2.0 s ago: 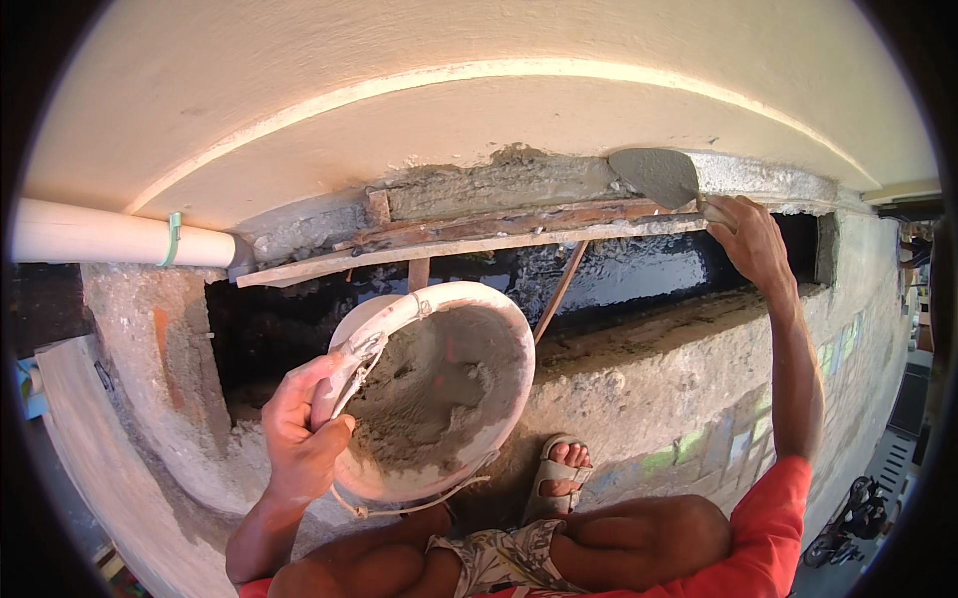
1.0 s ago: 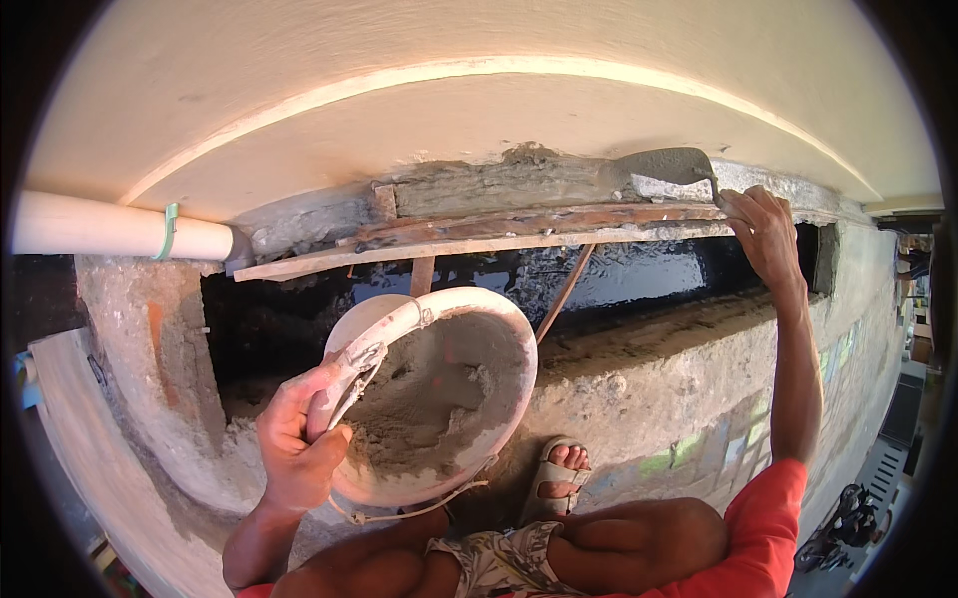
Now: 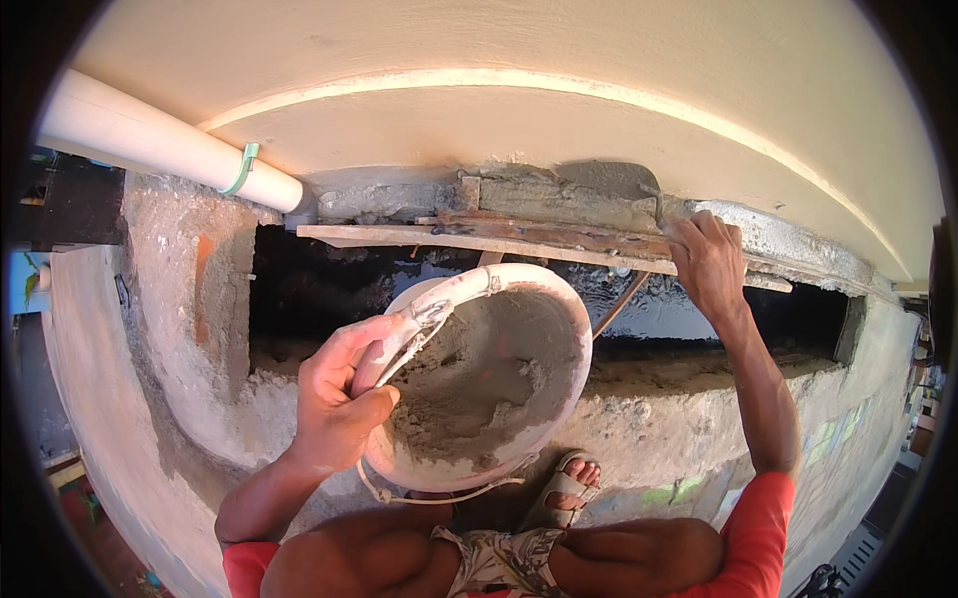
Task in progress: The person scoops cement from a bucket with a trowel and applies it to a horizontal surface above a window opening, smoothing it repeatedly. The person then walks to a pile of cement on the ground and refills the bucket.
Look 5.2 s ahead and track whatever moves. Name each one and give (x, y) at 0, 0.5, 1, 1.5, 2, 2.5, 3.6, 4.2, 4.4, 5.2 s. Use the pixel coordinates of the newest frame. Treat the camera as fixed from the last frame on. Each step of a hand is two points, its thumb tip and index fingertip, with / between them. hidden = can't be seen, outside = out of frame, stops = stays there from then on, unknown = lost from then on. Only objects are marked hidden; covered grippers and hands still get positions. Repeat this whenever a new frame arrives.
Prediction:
pale pink plastic bucket: (474, 375) (433, 374) (356, 382) (326, 385) (307, 374) (292, 389) (300, 403) (344, 373) stops
metal trowel with wooden handle: (639, 191) (601, 186) (431, 278) (379, 295) (362, 269) (362, 275) (380, 400) (401, 407) (428, 385) (588, 194)
left hand: (389, 398)/(387, 319) (348, 394)/(330, 307) (295, 406)/(261, 310) (271, 400)/(237, 313) (258, 386)/(219, 305) (264, 402)/(226, 328) (272, 395)/(254, 341) (268, 387)/(239, 329) (263, 379)/(235, 320) (253, 391)/(228, 333)
right hand: (675, 245)/(667, 221) (656, 240)/(644, 216) (506, 312)/(457, 281) (453, 349)/(397, 301) (439, 310)/(394, 266) (427, 314)/(403, 276) (418, 416)/(405, 394) (452, 437)/(444, 400) (489, 414)/(478, 378) (633, 237)/(623, 201)

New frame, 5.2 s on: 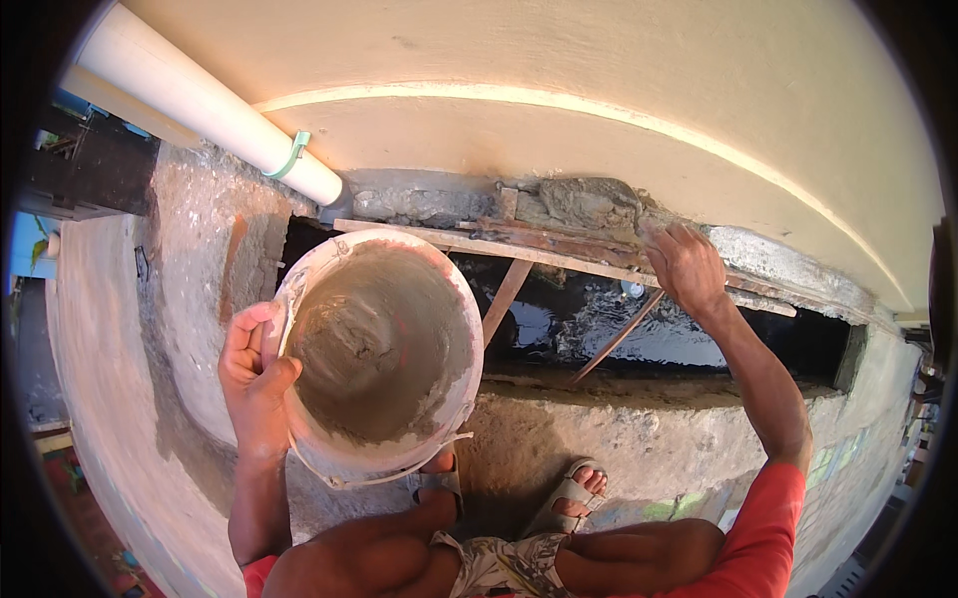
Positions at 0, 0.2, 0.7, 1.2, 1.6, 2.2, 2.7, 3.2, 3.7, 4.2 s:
pale pink plastic bucket: (379, 353) (391, 348) (408, 348) (407, 354) (407, 352) (403, 354) (409, 353) (410, 357) (425, 357) (420, 357)
metal trowel with wooden handle: (617, 212) (623, 220) (632, 227) (626, 206) (605, 207) (630, 214) (654, 228) (719, 248) (655, 219) (607, 223)
left hand: (288, 366)/(270, 306) (300, 364)/(282, 302) (311, 372)/(293, 309) (312, 373)/(294, 309) (317, 373)/(299, 309) (312, 379)/(295, 316) (319, 375)/(303, 313) (318, 382)/(304, 319) (327, 376)/(314, 315) (329, 377)/(318, 317)
right hand: (654, 254)/(648, 220) (659, 264)/(653, 232) (666, 270)/(658, 243) (655, 258)/(648, 228) (643, 256)/(631, 228) (668, 267)/(662, 238) (700, 241)/(690, 222) (753, 271)/(745, 247) (683, 274)/(678, 251) (644, 274)/(635, 249)

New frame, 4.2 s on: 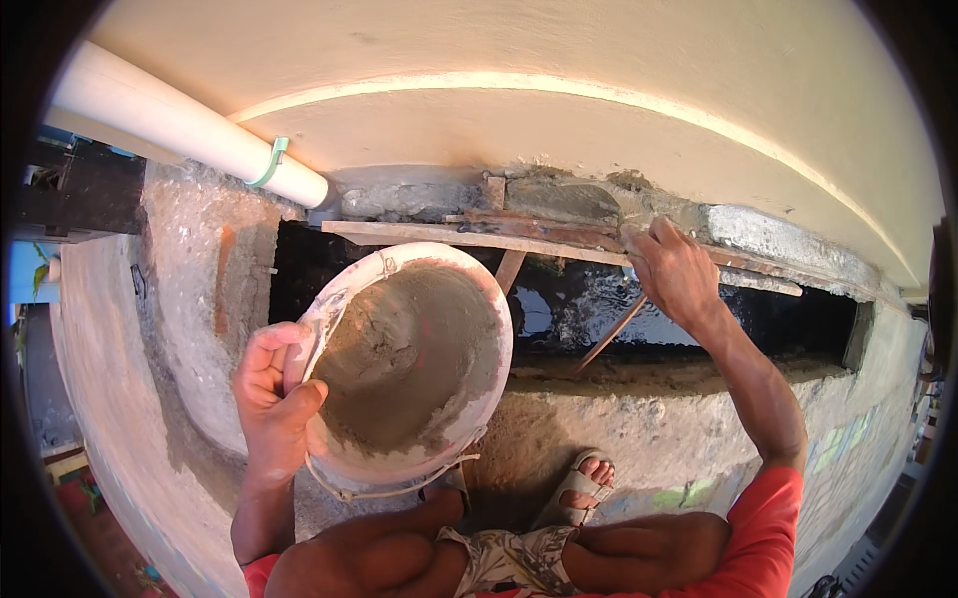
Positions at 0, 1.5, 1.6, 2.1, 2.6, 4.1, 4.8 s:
pale pink plastic bucket: (404, 363) (409, 369) (408, 369) (431, 362) (423, 370) (422, 362) (435, 358)
metal trowel with wooden handle: (597, 209) (600, 196) (621, 186) (603, 202) (718, 229) (708, 213) (624, 213)
left hand: (315, 388)/(298, 330) (322, 397)/(313, 341) (319, 396)/(310, 341) (337, 386)/(329, 328) (334, 390)/(324, 336) (334, 386)/(322, 333) (349, 386)/(341, 330)
right hand: (638, 260)/(628, 236) (647, 239)/(637, 213) (662, 242)/(653, 212) (645, 209)/(640, 196) (754, 245)/(749, 230) (745, 260)/(741, 234) (661, 256)/(657, 234)

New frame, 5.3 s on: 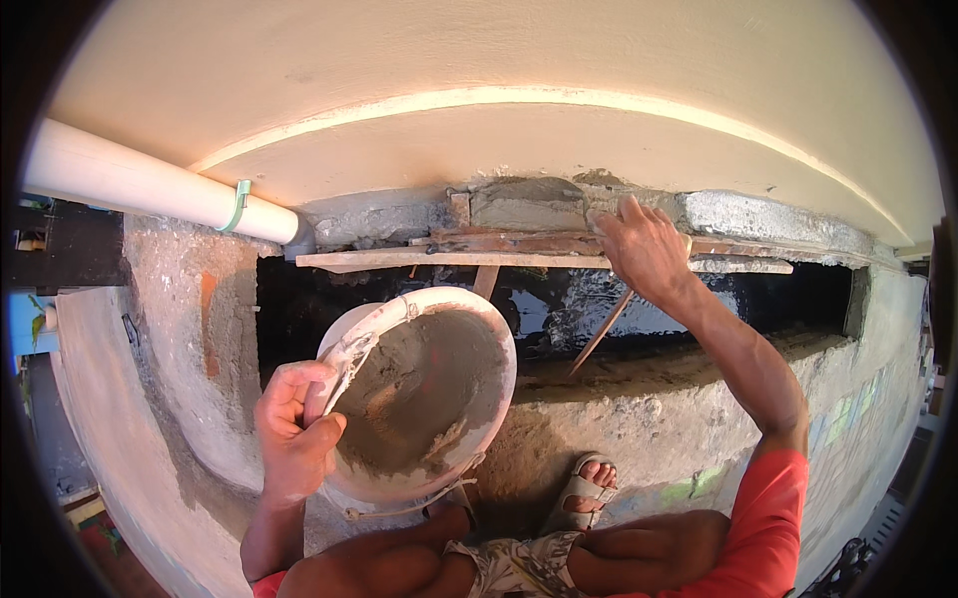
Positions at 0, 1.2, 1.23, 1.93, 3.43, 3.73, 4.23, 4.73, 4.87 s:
metal trowel with wooden handle: (566, 200) (691, 217) (692, 216) (687, 223) (572, 191) (580, 178) (624, 276) (470, 350) (477, 363)
left hand: (336, 425)/(322, 372) (337, 411)/(319, 354) (338, 412)/(319, 355) (336, 413)/(318, 361) (356, 420)/(348, 366) (346, 410)/(319, 335) (339, 388)/(322, 307) (368, 394)/(371, 320) (367, 400)/(368, 326)
right hand: (618, 240)/(605, 218) (723, 260)/(720, 239) (724, 260)/(721, 239) (719, 271)/(716, 249) (622, 238)/(608, 213) (631, 233)/(621, 208) (670, 360)/(662, 315) (554, 381)/(517, 351) (564, 385)/(523, 354)

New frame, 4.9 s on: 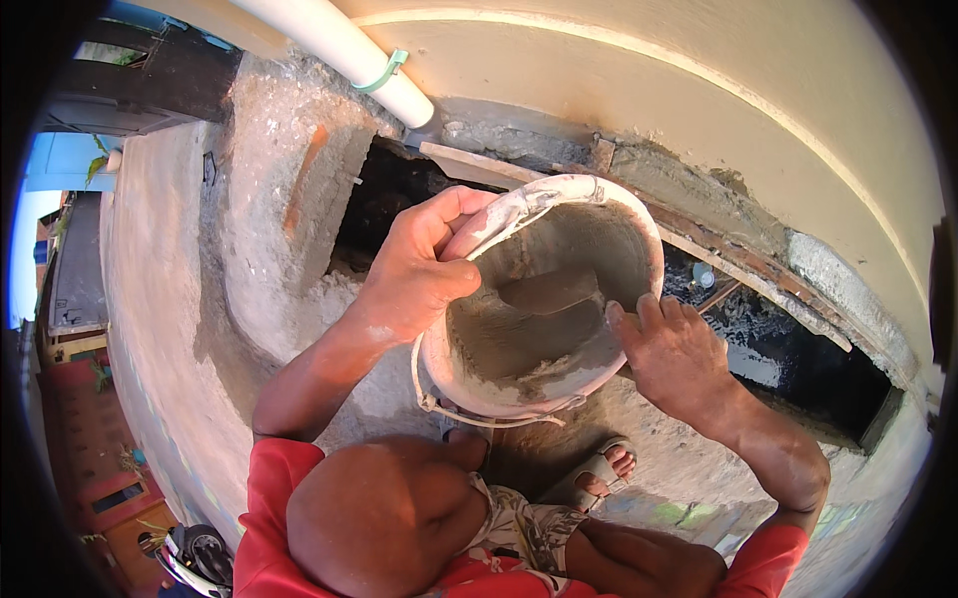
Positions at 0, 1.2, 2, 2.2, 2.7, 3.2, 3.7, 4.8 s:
pale pink plastic bucket: (542, 296) (539, 290) (551, 281) (540, 276) (568, 326) (565, 323) (543, 271) (537, 273)
metal trowel with wooden handle: (575, 296) (561, 287) (572, 241) (580, 255) (592, 347) (555, 365) (582, 324) (567, 370)
left hand: (476, 279)/(507, 208) (473, 277)/(512, 194) (488, 278)/(513, 195) (495, 296)/(523, 214) (527, 351)/(588, 310) (511, 337)/(564, 258) (462, 293)/(492, 198) (447, 277)/(471, 192)
right hand: (645, 349)/(622, 303) (629, 352)/(608, 297) (628, 312)/(615, 255) (620, 319)/(619, 279) (611, 343)/(616, 346) (589, 356)/(570, 383) (646, 337)/(611, 364) (633, 376)/(599, 406)

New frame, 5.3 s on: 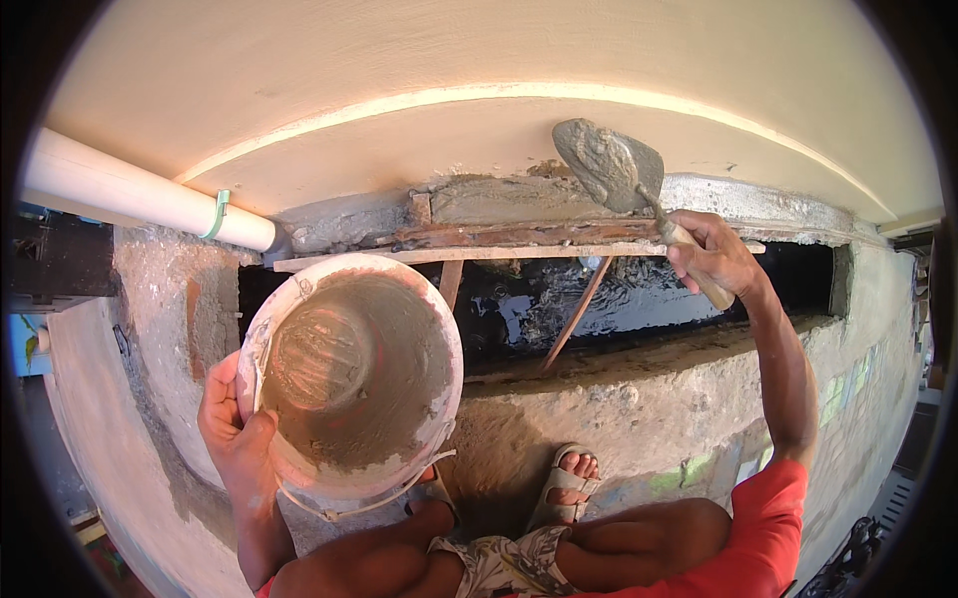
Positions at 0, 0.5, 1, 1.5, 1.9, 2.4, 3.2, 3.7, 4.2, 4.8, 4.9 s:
pale pink plastic bucket: (352, 375) (360, 371) (371, 375) (378, 379) (381, 379) (393, 378) (396, 382) (397, 380) (400, 378) (405, 380) (409, 379)
metal trowel with wooden handle: (635, 187) (659, 196) (654, 192) (651, 207) (674, 211) (662, 195) (702, 222) (679, 206) (689, 189) (657, 206) (645, 209)
left hand: (267, 420)/(249, 352) (274, 414)/(262, 346) (280, 421)/(271, 351) (288, 423)/(279, 354) (292, 422)/(284, 352) (302, 419)/(296, 349) (303, 422)/(301, 349) (305, 422)/(303, 352) (310, 421)/(309, 350) (318, 420)/(323, 354) (324, 418)/(327, 350)
right hand: (666, 252)/(656, 239) (679, 249)/(677, 222) (680, 245)/(676, 224) (685, 249)/(682, 231) (703, 262)/(701, 243) (700, 240)/(693, 218) (736, 267)/(731, 250) (713, 251)/(706, 228) (723, 236)/(716, 216) (695, 253)/(689, 235) (683, 254)/(676, 235)

